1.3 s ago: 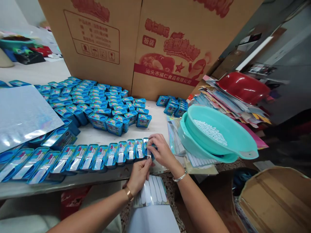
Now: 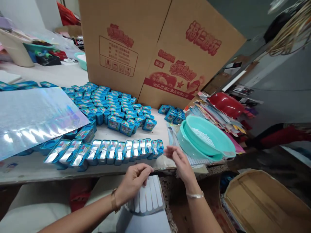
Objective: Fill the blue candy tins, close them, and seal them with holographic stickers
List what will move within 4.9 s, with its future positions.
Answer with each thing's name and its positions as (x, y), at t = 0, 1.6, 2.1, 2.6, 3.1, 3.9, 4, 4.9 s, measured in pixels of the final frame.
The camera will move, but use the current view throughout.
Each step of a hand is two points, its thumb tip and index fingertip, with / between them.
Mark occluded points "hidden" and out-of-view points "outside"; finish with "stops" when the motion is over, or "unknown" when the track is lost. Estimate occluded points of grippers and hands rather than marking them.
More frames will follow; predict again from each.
holographic sticker sheet with white strips: (147, 208) (122, 175) (107, 188) (103, 213) (105, 201) (112, 221) (112, 222) outside
left hand: (151, 168)/(154, 173) (102, 130)/(117, 142) (102, 206)/(118, 196) (81, 196)/(86, 208) (66, 203)/(79, 200) (83, 219)/(98, 208) (87, 218)/(94, 217) (96, 230)/outside
right hand: (173, 152)/(167, 147) outside (120, 206)/(122, 181) (83, 221)/(87, 213) (90, 225)/(94, 200) (107, 225)/(104, 221) (110, 223)/(107, 211) outside/(109, 215)

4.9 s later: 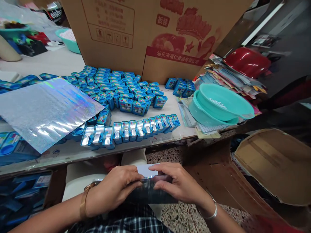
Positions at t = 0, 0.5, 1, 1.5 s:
holographic sticker sheet with white strips: (147, 189) (155, 188) (149, 186) (146, 174)
left hand: (143, 183)/(145, 189) (150, 184)/(153, 185) (147, 187)/(145, 185) (126, 176)/(134, 160)
right hand: (154, 186)/(149, 173) (156, 181)/(155, 183) (168, 169)/(169, 176) (176, 160)/(181, 169)

